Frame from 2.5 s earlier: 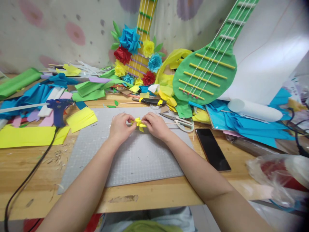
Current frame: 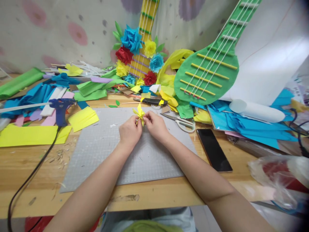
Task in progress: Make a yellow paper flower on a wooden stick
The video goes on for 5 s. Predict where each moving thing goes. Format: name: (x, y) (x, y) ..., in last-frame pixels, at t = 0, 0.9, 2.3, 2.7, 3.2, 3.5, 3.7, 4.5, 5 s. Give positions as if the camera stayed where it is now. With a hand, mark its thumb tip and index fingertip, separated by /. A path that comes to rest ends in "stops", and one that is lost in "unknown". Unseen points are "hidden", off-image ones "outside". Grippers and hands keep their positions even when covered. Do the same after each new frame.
yellow paper flower: (140, 114) (137, 116) (139, 115) (138, 115) (138, 115) (139, 114) (139, 114) (137, 116) (133, 116)
left hand: (139, 120)/(138, 119) (140, 120)/(139, 125) (140, 121)/(140, 124) (140, 121)/(139, 125) (140, 121)/(140, 124) (139, 120)/(139, 123) (138, 120)/(138, 123) (131, 117)/(133, 116) (121, 120)/(124, 114)

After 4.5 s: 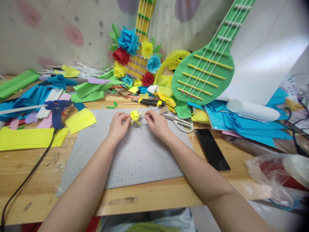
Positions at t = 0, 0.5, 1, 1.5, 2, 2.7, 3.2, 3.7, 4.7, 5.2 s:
left hand: (129, 118)/(130, 118) (119, 121)/(122, 115) (130, 122)/(126, 115) (138, 124)/(136, 115) (137, 124)/(135, 114) (135, 123)/(131, 115) (137, 121)/(133, 113) (137, 122)/(134, 114) stops
right hand: (146, 117)/(144, 116) (147, 117)/(145, 118) (140, 122)/(140, 120) (142, 120)/(143, 115) (141, 118)/(145, 115) (144, 117)/(140, 114) (141, 121)/(139, 118) (142, 121)/(140, 120) (143, 119)/(142, 117) (139, 121)/(140, 122)

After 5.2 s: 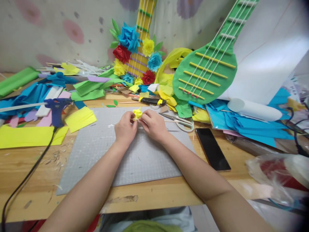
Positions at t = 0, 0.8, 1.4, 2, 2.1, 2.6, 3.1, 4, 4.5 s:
thin wooden stick: (154, 125) (156, 127) (155, 121) (153, 122) (153, 123) (154, 119) (155, 120) (156, 125) (156, 126)
left hand: (135, 121)/(134, 115) (137, 123)/(136, 116) (137, 123)/(135, 120) (136, 123)/(136, 123) (135, 123)/(136, 123) (137, 123)/(137, 124) (137, 122)/(137, 123) stops

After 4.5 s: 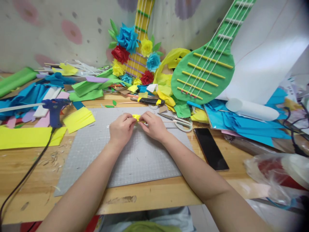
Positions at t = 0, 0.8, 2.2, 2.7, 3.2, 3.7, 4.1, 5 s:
yellow paper flower: (137, 117) (137, 117) (135, 114) (136, 114) (133, 113) (134, 113) (133, 114) (131, 114)
thin wooden stick: (154, 126) (155, 126) (149, 128) (151, 131) (149, 130) (149, 128) stops
right hand: (140, 122)/(140, 122) (141, 120)/(140, 121) (147, 115)/(151, 110) (141, 118)/(143, 113) (136, 127)/(142, 127) (138, 125)/(144, 126) (137, 125)/(141, 127) (140, 120)/(140, 126)

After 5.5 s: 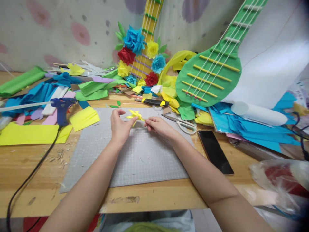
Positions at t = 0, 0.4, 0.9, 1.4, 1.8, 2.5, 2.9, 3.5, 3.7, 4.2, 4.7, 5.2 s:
yellow paper flower: (136, 115) (137, 114) (137, 113) (137, 112) (126, 109) (139, 116) (140, 117) (141, 118) (141, 118) (145, 121) (142, 122) (144, 123)
thin wooden stick: (153, 128) (152, 130) (153, 137) (151, 136) (146, 130) (148, 111) (151, 109) (150, 109) (150, 110) (152, 108) (149, 111) (149, 110)
left hand: (135, 117)/(125, 112) (136, 116)/(135, 115) (136, 115)/(135, 117) (134, 115)/(134, 115) (124, 112)/(123, 111) (138, 120)/(137, 121) (138, 120)/(138, 122) (140, 121)/(139, 123) (140, 121)/(139, 123) (141, 121)/(139, 121) (143, 121)/(142, 118) (142, 120)/(143, 120)
right hand: (144, 120)/(144, 127) (144, 119)/(143, 126) (141, 121)/(141, 127) (140, 121)/(140, 129) (138, 128)/(142, 132) (143, 121)/(145, 119) (145, 119)/(147, 117) (146, 120)/(147, 117) (145, 121)/(147, 117) (148, 120)/(150, 114) (147, 122)/(147, 115) (147, 122)/(147, 115)

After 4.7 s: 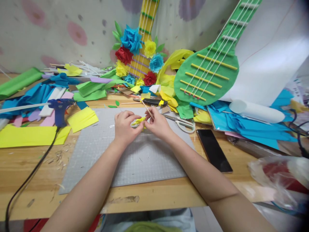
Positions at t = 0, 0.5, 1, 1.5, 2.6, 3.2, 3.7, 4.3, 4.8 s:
yellow paper flower: (141, 122) (143, 123) (143, 120) (141, 117) (141, 108) (139, 107) (140, 108) (133, 109) (133, 111)
thin wooden stick: (148, 110) (147, 110) (145, 109) (140, 113) (148, 121) (147, 122) (147, 124) stops
left hand: (141, 121)/(141, 118) (140, 120)/(141, 119) (139, 120)/(140, 119) (140, 118)/(141, 119) (138, 117)/(134, 117) (136, 116)/(134, 116) (136, 114)/(134, 116) (131, 112)/(127, 116) (130, 114)/(128, 115)
right hand: (145, 122)/(146, 115) (146, 122)/(145, 115) (147, 123)/(145, 117) (146, 124)/(141, 117) (144, 117)/(144, 125) (142, 118)/(144, 128) (141, 119)/(139, 128) (139, 124)/(142, 124) (141, 121)/(143, 124)

